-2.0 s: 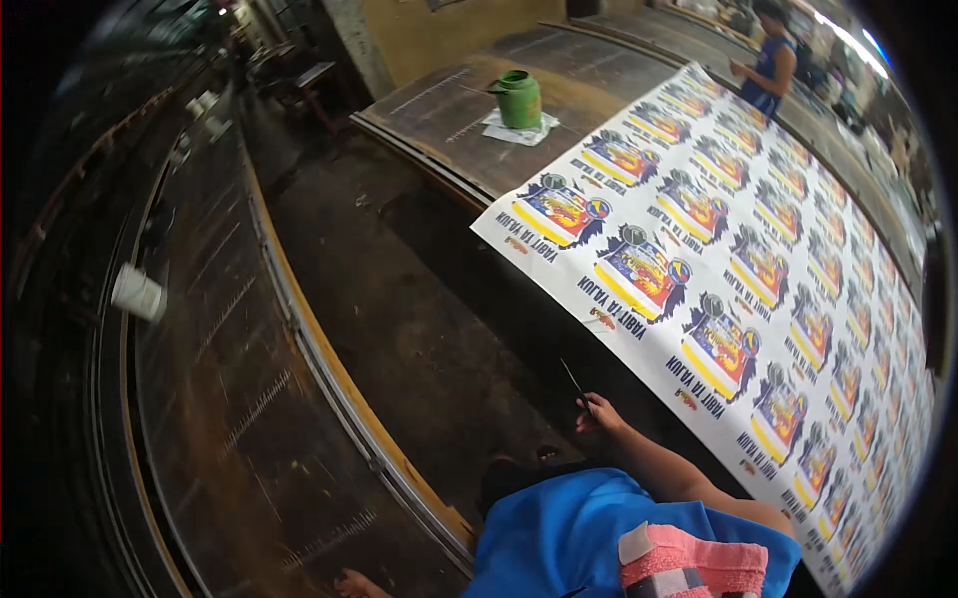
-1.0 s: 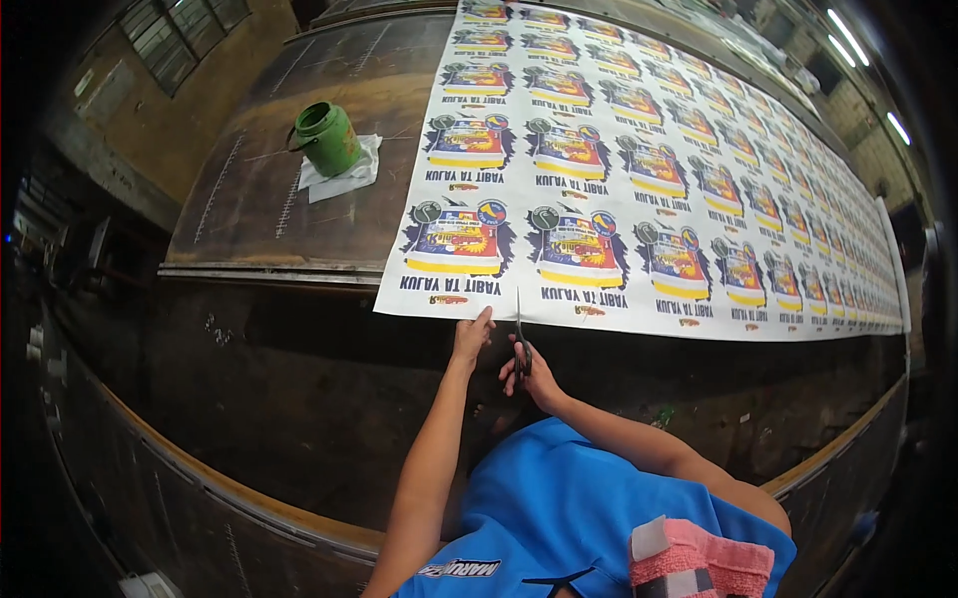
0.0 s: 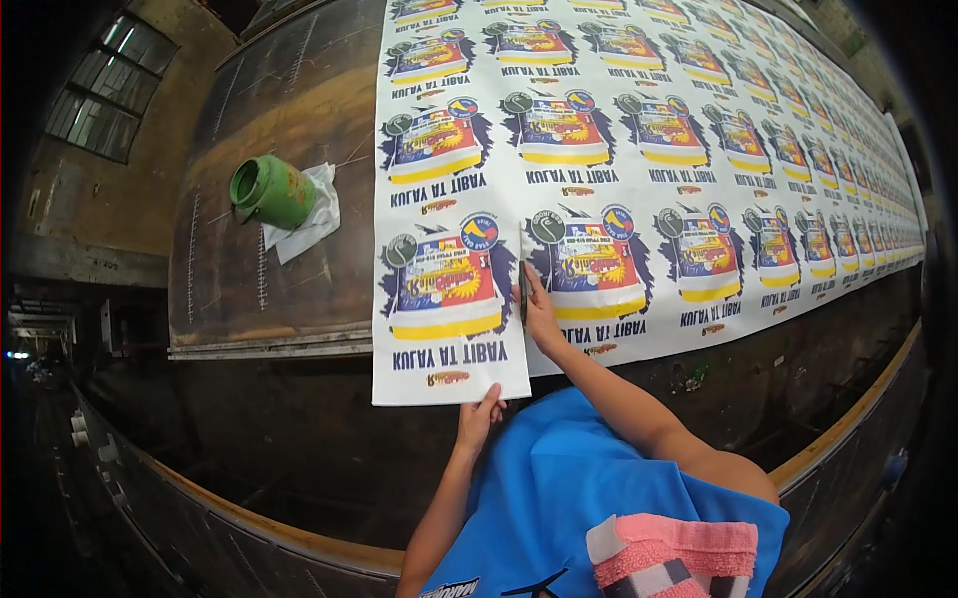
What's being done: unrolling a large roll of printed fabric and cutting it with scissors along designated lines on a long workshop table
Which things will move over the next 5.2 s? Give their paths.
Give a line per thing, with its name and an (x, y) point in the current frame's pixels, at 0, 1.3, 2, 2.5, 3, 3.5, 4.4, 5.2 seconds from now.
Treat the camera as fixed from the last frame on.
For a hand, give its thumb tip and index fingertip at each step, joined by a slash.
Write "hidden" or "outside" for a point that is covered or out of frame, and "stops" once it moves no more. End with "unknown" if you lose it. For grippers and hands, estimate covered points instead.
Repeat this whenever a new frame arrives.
black-handled scissors: (524, 278) (483, 47) (591, 196) (648, 339) (670, 376) (666, 335) (628, 155) (584, 38)
white printed fabric sheet: (599, 187) (562, 135) (599, 135) (643, 139) (656, 155) (653, 151) (646, 151) (602, 135)
left hand: (495, 386)/(501, 398) (492, 414)/(497, 417) (494, 390)/(488, 378) (571, 359)/(576, 347) (592, 340)/(595, 345) (590, 346)/(588, 349) (586, 373)/(592, 377) (575, 399)/(565, 400)
right hand: (516, 285)/(525, 261) (476, 51)/(481, 45) (588, 204)/(591, 187) (653, 354)/(635, 341) (670, 389)/(656, 386) (667, 341)/(661, 320) (626, 155)/(623, 142) (584, 36)/(579, 33)

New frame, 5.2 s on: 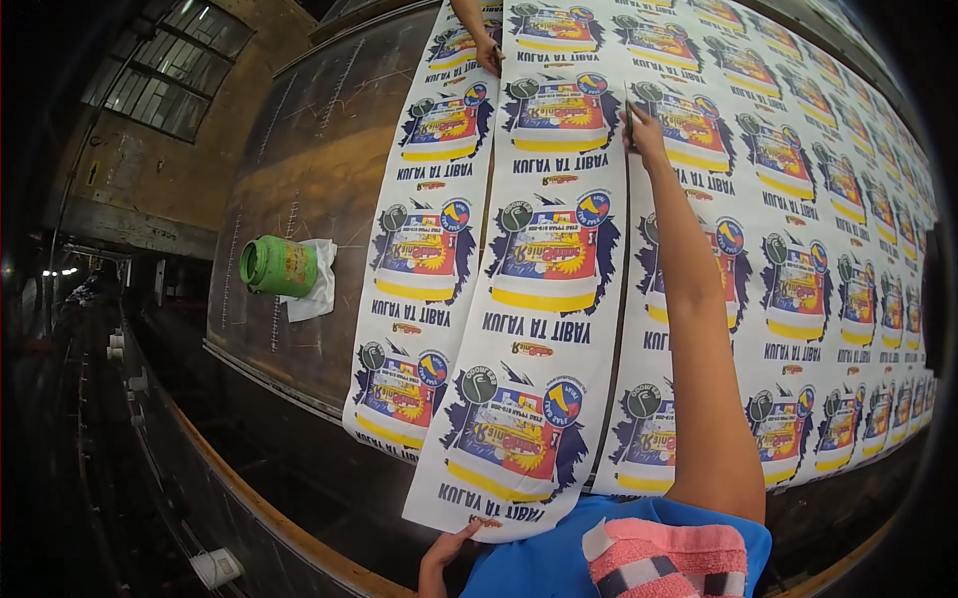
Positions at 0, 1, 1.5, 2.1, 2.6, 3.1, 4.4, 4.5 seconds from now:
black-handled scissors: (629, 117) (724, 484) (686, 514) (695, 534) (703, 515) (733, 413) (750, 135) (765, 162)
white printed fabric sheet: (629, 247) (722, 243) (722, 243) (722, 243) (791, 358) (805, 344) (750, 238) (760, 246)
left hand: (477, 521)/(478, 514) (576, 481)/(573, 444) (564, 473)/(557, 439) (668, 516)/(700, 495) (658, 509)/(694, 494) (652, 524)/(695, 506) (627, 525)/(640, 520) (632, 506)/(658, 506)
right hand: (628, 116)/(624, 107) (711, 501)/(719, 480) (680, 519)/(685, 506) (688, 546)/(690, 524) (699, 526)/(707, 498) (724, 429)/(733, 400) (748, 142)/(743, 129) (764, 167)/(759, 149)

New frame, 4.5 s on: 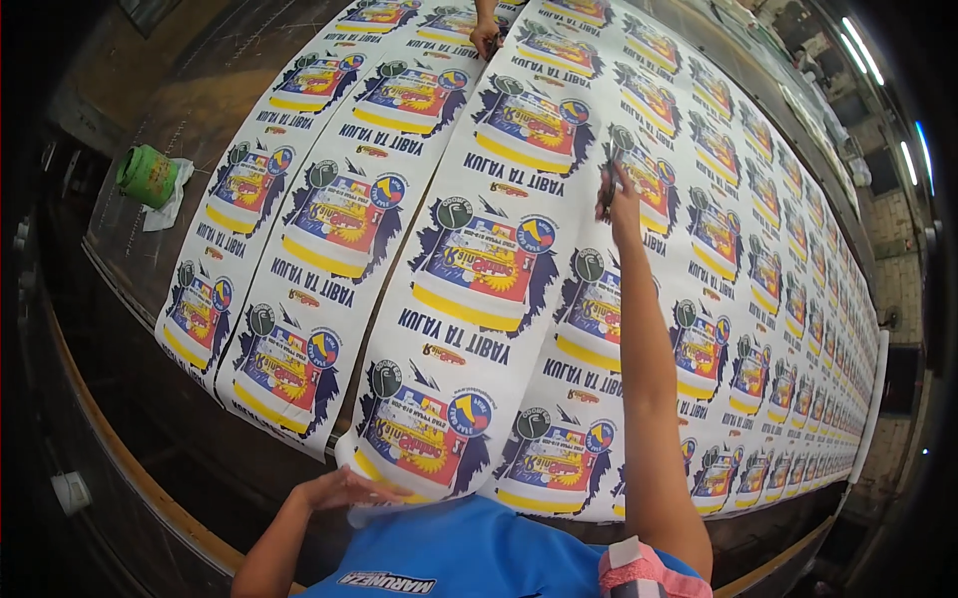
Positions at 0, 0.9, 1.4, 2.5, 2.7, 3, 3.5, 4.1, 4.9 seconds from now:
black-handled scissors: (611, 179) (548, 524) (570, 562) (614, 456) (630, 417) (640, 413) (653, 394) (658, 369) (687, 231)
white printed fabric sheet: (546, 247) (637, 401) (637, 401) (660, 401) (659, 378) (645, 373) (614, 350) (626, 341) (612, 303)
left hand: (353, 476)/(392, 490) (440, 481)/(436, 440) (543, 536)/(583, 524) (556, 547)/(577, 536) (557, 543)/(559, 529) (555, 527)/(559, 514) (507, 426)/(494, 409) (489, 430)/(490, 434) (483, 448)/(479, 454)
right hand: (606, 183)/(609, 166) (551, 531)/(546, 516) (568, 574)/(569, 550) (610, 464)/(618, 443) (626, 426)/(632, 406) (636, 413)/(650, 393) (654, 396)/(655, 378) (662, 369)/(660, 351) (689, 222)/(682, 230)

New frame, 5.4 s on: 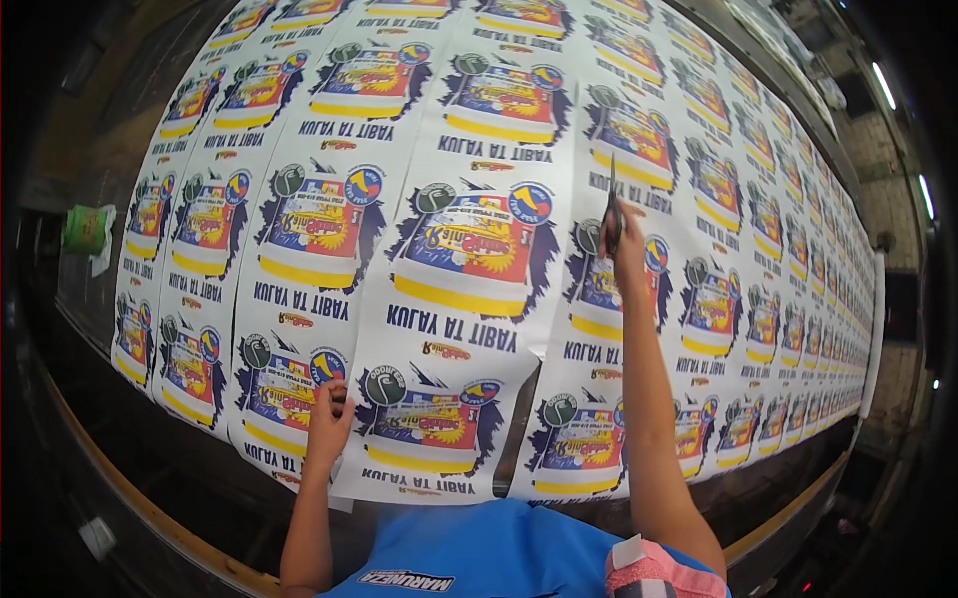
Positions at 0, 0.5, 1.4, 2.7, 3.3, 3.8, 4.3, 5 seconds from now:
black-handled scissors: (612, 212) (657, 498) (617, 544) (619, 486) (653, 375) (674, 250) (686, 163) (720, 495)
white printed fabric sheet: (501, 247) (614, 279) (614, 279) (619, 311) (634, 287) (619, 266) (599, 265) (679, 301)
left hand: (354, 403)/(348, 391) (445, 437)/(428, 395) (589, 520)/(622, 502) (586, 519)/(605, 506) (575, 519)/(565, 511) (520, 516)/(527, 522) (509, 518)/(524, 526) (578, 492)/(577, 443)
right hand: (616, 221)/(615, 200) (670, 502)/(665, 488) (616, 559)/(610, 535) (619, 490)/(626, 468) (650, 385)/(654, 360) (678, 249)/(675, 230) (688, 161)/(682, 149) (724, 498)/(722, 488)

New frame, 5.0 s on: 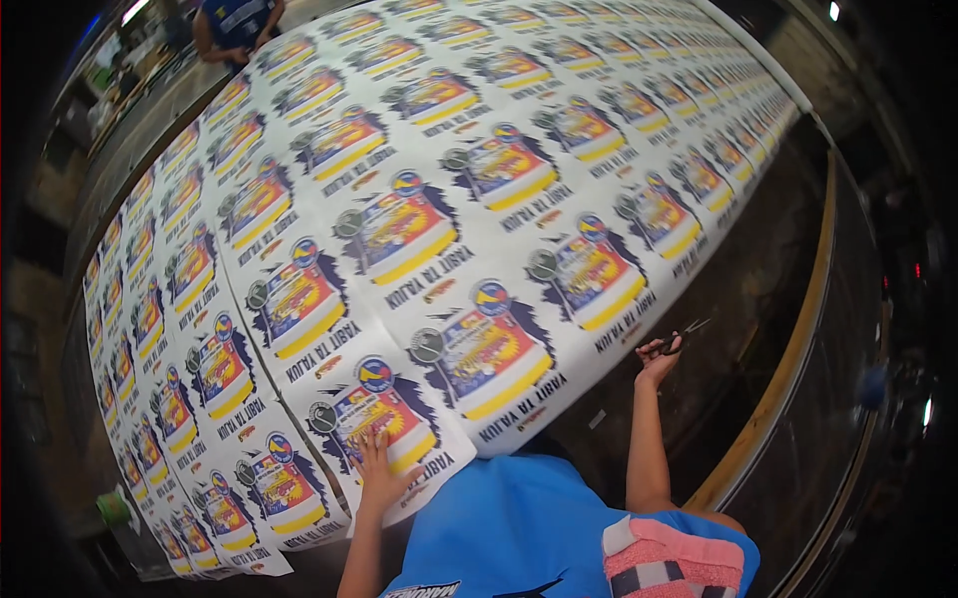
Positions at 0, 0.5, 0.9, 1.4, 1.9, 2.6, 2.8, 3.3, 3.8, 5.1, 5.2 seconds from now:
black-handled scissors: (672, 341) (592, 401) (619, 403) (597, 391) (540, 310) (447, 187) (428, 158) (399, 110) (684, 238) (691, 318) (684, 318)
white printed fabric sheet: (419, 247) (419, 247) (419, 247) (442, 225) (451, 231) (404, 228) (399, 239) (387, 249) (457, 197) (457, 197) (607, 192)
left hand: (425, 473)/(384, 433) (476, 452)/(432, 415) (566, 400)/(569, 356) (557, 398)/(560, 364) (565, 402)/(571, 374) (497, 418)/(508, 419) (490, 429)/(504, 429) (454, 428)/(494, 420) (514, 373)/(481, 352) (644, 315)/(645, 279) (641, 318)/(643, 285)
right hand: (677, 340)/(671, 331) (607, 401)/(584, 402) (628, 416)/(611, 409) (601, 400)/(588, 380) (542, 318)/(532, 298) (449, 188)/(440, 177) (428, 156)/(420, 149) (404, 119)/(398, 112) (684, 233)/(687, 223) (703, 324)/(683, 321) (693, 325)/(674, 317)

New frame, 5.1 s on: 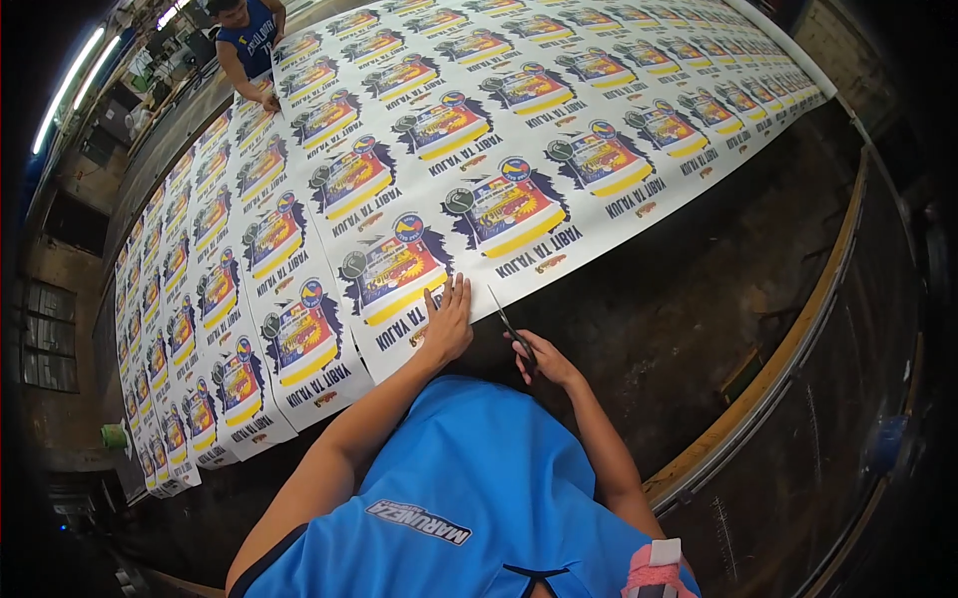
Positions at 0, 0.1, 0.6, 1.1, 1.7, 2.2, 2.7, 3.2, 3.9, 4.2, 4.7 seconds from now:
black-handled scissors: (512, 332) (505, 331) (490, 306) (452, 228) (404, 144) (372, 97) (528, 139) (659, 241) (644, 268) (619, 258) (597, 239)
white printed fabric sheet: (412, 187) (404, 191) (404, 191) (378, 173) (368, 188) (362, 208) (340, 193) (454, 173) (454, 173) (526, 134) (519, 141)
left hand: (463, 322)/(465, 281) (458, 325)/(460, 288) (455, 335)/(465, 299) (442, 317)/(458, 297) (377, 320)/(400, 337) (368, 331)/(396, 347) (408, 296)/(397, 286) (465, 316)/(425, 285) (585, 266)/(582, 222) (572, 258)/(574, 223) (575, 262)/(578, 227)
right hand: (522, 342)/(508, 335) (508, 341)/(499, 329) (486, 306)/(483, 288) (448, 226)/(446, 212) (395, 140)/(394, 135) (368, 97)/(369, 95) (523, 140)/(525, 131) (661, 234)/(659, 232) (656, 280)/(639, 274) (625, 266)/(611, 258) (600, 241)/(589, 225)

